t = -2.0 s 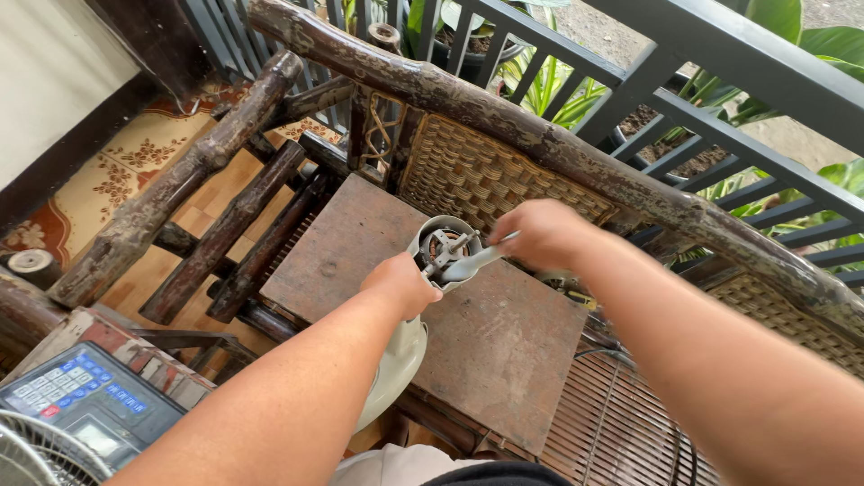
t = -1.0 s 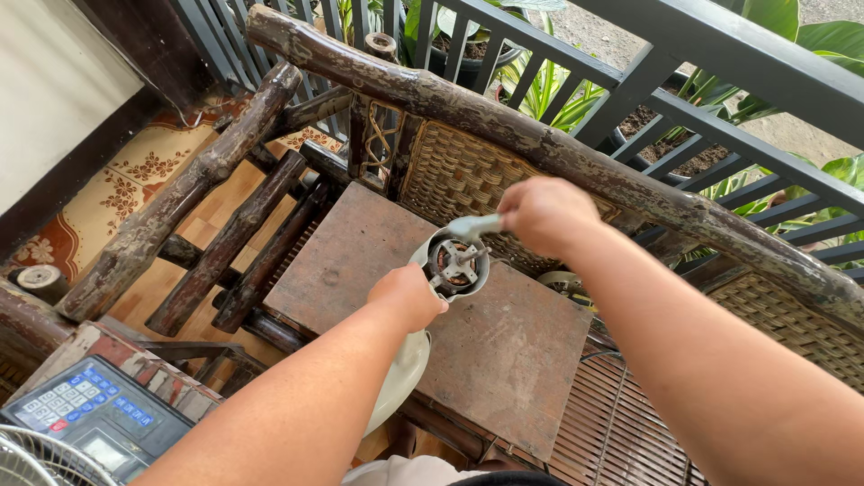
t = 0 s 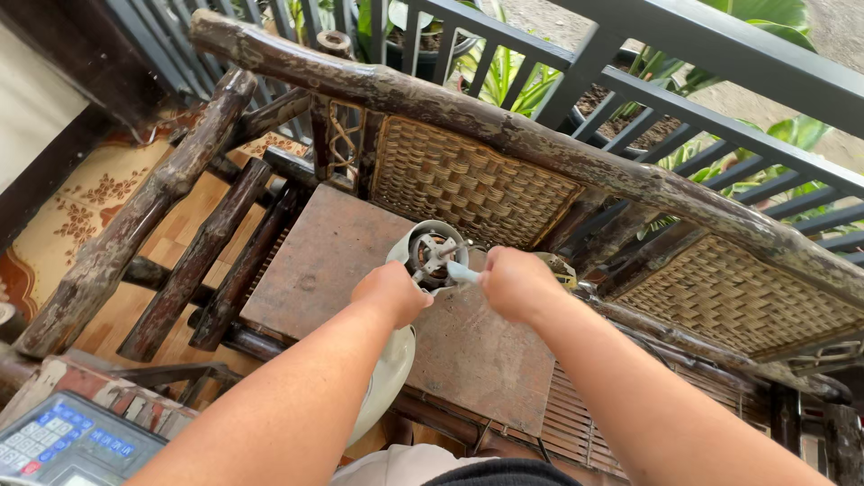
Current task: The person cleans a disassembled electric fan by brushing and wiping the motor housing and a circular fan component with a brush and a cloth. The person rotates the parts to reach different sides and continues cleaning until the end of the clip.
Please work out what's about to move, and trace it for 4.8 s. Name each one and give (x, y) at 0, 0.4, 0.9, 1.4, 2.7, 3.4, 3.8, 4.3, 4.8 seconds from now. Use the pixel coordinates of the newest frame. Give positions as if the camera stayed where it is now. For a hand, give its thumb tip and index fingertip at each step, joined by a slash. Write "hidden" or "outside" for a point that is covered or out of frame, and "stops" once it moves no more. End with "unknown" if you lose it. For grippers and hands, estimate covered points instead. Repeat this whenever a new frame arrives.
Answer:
beige fan body with motor and base: (402, 317) (401, 314) (393, 316) (394, 322) (361, 336) stops
light blue brush: (473, 275) (504, 269) (482, 274) (500, 310) hidden hidden hidden hidden (462, 318)
yellow and gray cloth: hidden hidden hidden hidden outside outside hidden hidden (415, 321)
left hand: (431, 300)/(405, 289) (415, 303)/(399, 275) (408, 311)/(395, 293) (408, 311)/(387, 289) outside outside outside outside (347, 271)/(399, 285)
right hand: (482, 283)/(493, 287) (517, 281)/(525, 288) (497, 281)/(499, 289) (516, 333)/(518, 325) outside outside outside outside (397, 357)/(368, 339)

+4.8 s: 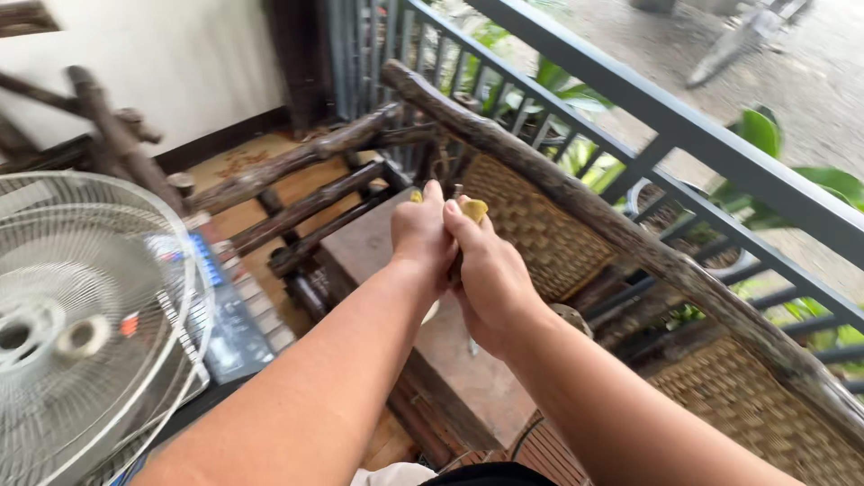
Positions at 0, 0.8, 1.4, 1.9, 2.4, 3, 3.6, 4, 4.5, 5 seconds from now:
beige fan body with motor and base: (432, 311) (428, 282) (434, 291) (428, 289) (430, 291) (438, 265) (510, 216) (519, 225) (523, 219) (527, 211)
yellow and gray cloth: (466, 211) (539, 254) (477, 231) (507, 284) (466, 238) (565, 254) (584, 144) (539, 163) (542, 160) (579, 115)
left hand: (436, 181)/(459, 210) (453, 237)/(435, 227) (469, 249)/(454, 258) (462, 250)/(443, 245) (465, 252)/(436, 242) (464, 224)/(466, 227) (514, 156)/(536, 181) (512, 155)/(531, 169) (515, 148)/(537, 164) (520, 138)/(553, 173)
right hand: (452, 210)/(435, 213) (556, 231)/(542, 229) (482, 242)/(487, 219) (501, 257)/(503, 259) (468, 236)/(470, 240) (580, 224)/(565, 225) (593, 144)/(586, 122) (538, 177)/(545, 158) (559, 166)/(564, 153) (594, 86)/(598, 85)

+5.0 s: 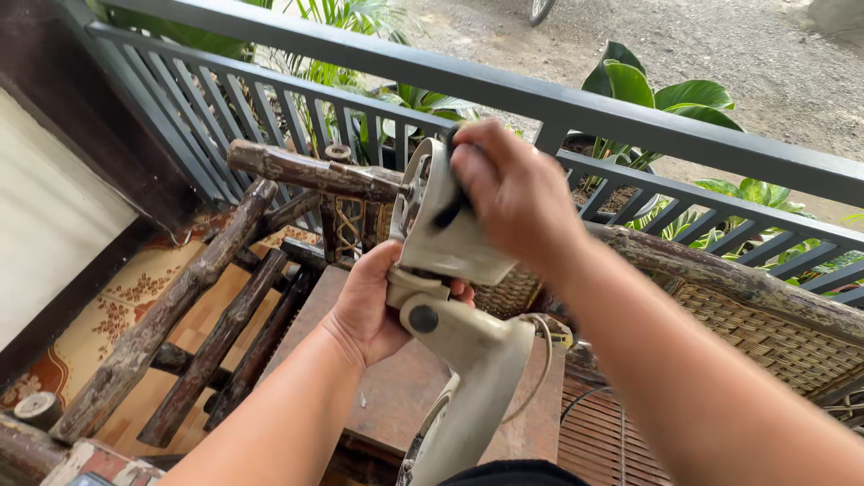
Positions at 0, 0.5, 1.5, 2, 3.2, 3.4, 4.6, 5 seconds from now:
beige fan body with motor and base: (452, 331) (441, 327) (441, 355) (456, 304) (437, 292) (436, 292) (430, 293) (427, 300)
yellow and gray cloth: (455, 182) (523, 229) (568, 237) (554, 204) (498, 149) (511, 216) (443, 256) (400, 270)
left hand: (402, 237)/(458, 256) (390, 235)/(443, 252) (417, 262)/(463, 284) (445, 213)/(467, 234) (407, 210)/(457, 223) (394, 212)/(450, 222) (358, 213)/(430, 216) (352, 211)/(428, 213)
right hand: (457, 155)/(460, 147) (534, 188)/(497, 181) (520, 225)/(475, 220) (561, 185)/(524, 168) (503, 118)/(468, 134) (501, 181)/(455, 183) (476, 235)/(429, 254) (394, 258)/(395, 293)

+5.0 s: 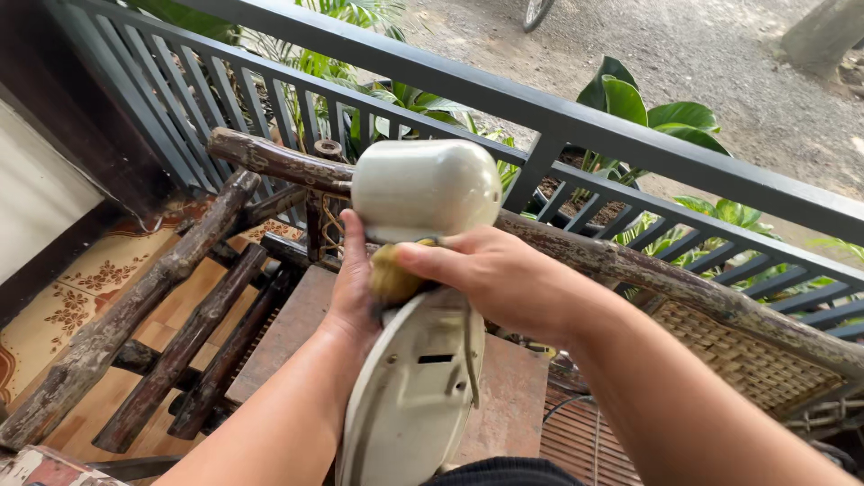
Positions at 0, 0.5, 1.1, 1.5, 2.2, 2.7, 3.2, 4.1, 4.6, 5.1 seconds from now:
beige fan body with motor and base: (416, 304) (424, 286) (441, 340) (431, 295) (435, 316) (435, 328) (434, 315) (447, 298) (462, 311) (465, 319)
yellow and gray cloth: (396, 273) (480, 250) (397, 237) (455, 245) (436, 248) (422, 248) (449, 271) (495, 251) (486, 257) (501, 274)
left hand: (344, 209)/(420, 215) (385, 177)/(410, 188) (342, 184)/(425, 193) (311, 192)/(406, 187) (327, 186)/(404, 199) (320, 185)/(404, 190) (330, 180)/(409, 195) (403, 195)/(422, 197) (426, 201)/(440, 206) (415, 207)/(441, 222)
right hand: (391, 260)/(388, 295) (479, 245)/(486, 255) (398, 271)/(392, 235) (439, 264)/(450, 263) (427, 259)/(441, 246) (422, 270)/(422, 241) (453, 262)/(445, 249) (484, 261)/(481, 241) (463, 238)/(481, 228) (475, 243)/(491, 238)

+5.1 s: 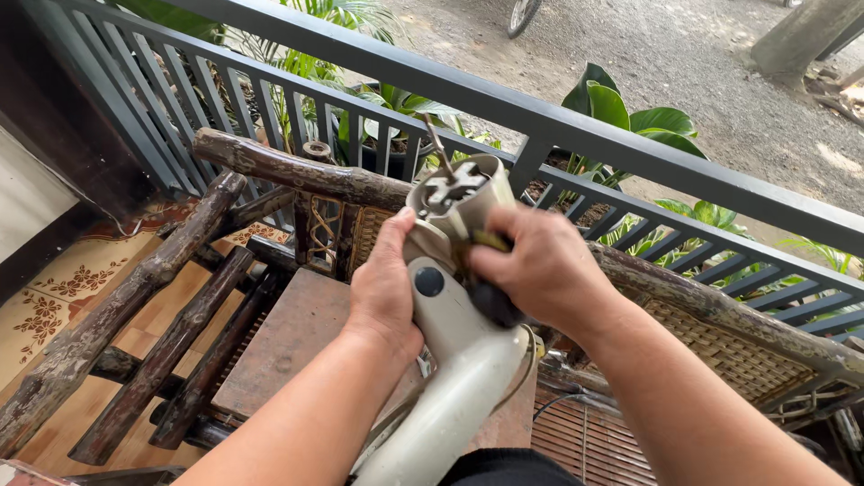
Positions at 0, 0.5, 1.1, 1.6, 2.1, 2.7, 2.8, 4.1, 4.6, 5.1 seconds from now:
beige fan body with motor and base: (454, 321) (424, 298) (420, 295) (434, 273) (452, 254) (413, 277) (419, 282) (349, 281) (339, 279) (351, 267)
yellow and gray cloth: (490, 277) (492, 240) (451, 278) (491, 257) (491, 199) (551, 218) (555, 233) (387, 240) (358, 228) (424, 228)
left hand: (404, 210)/(430, 225) (380, 169)/(394, 166) (423, 157)/(408, 147) (392, 121)/(395, 123) (362, 107)/(395, 120) (373, 164)/(398, 186) (380, 171)/(397, 189) (395, 193)/(421, 197) (381, 191)/(405, 192) (380, 189)/(400, 188)
right hand: (464, 245)/(479, 241) (532, 213)/(519, 221) (432, 303)/(447, 294) (487, 236)/(495, 240) (507, 203)/(447, 213) (565, 159)/(537, 168) (578, 177)/(528, 178) (390, 235)/(400, 171) (362, 291)/(371, 189) (406, 265)/(430, 183)

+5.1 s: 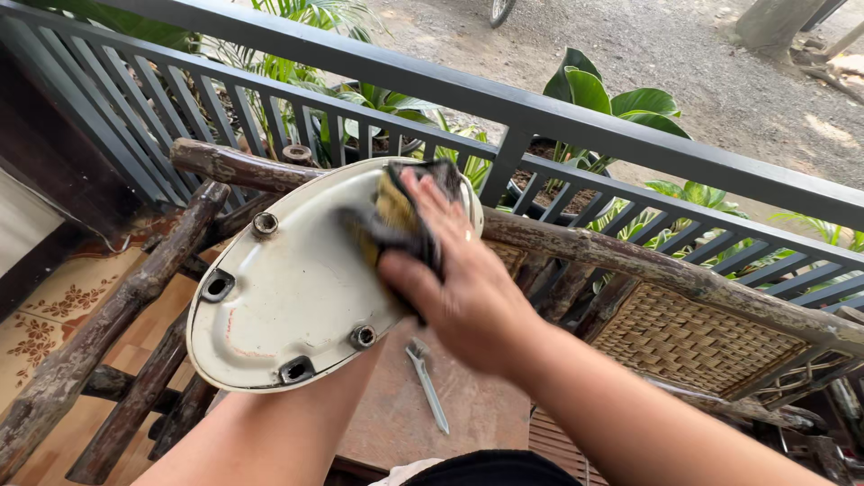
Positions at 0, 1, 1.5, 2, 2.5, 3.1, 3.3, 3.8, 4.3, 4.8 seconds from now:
beige fan body with motor and base: (337, 267) (387, 209) (398, 219) (325, 281) (364, 239) (327, 257) (350, 253) (410, 267) (489, 256) (580, 254)
yellow and gray cloth: (402, 223) (275, 276) (271, 273) (334, 245) (346, 266) (345, 231) (435, 196) (457, 283) (437, 257) (520, 240)
left hand: (360, 186)/(382, 184) (384, 215)/(396, 210) (383, 216)/(391, 210) (383, 205)/(387, 199) (386, 211)/(387, 203) (388, 199)/(377, 191) (375, 199)/(363, 192) (403, 208)/(339, 192) (414, 240)/(401, 210) (520, 256)/(522, 268)
right hand: (386, 262)/(406, 177) (292, 342)/(266, 280) (303, 316)/(279, 249) (336, 271)/(319, 228) (354, 361)/(320, 302) (341, 277)/(336, 207) (425, 206)/(413, 190) (447, 195)/(415, 221) (519, 220)/(465, 245) (615, 216)/(558, 223)

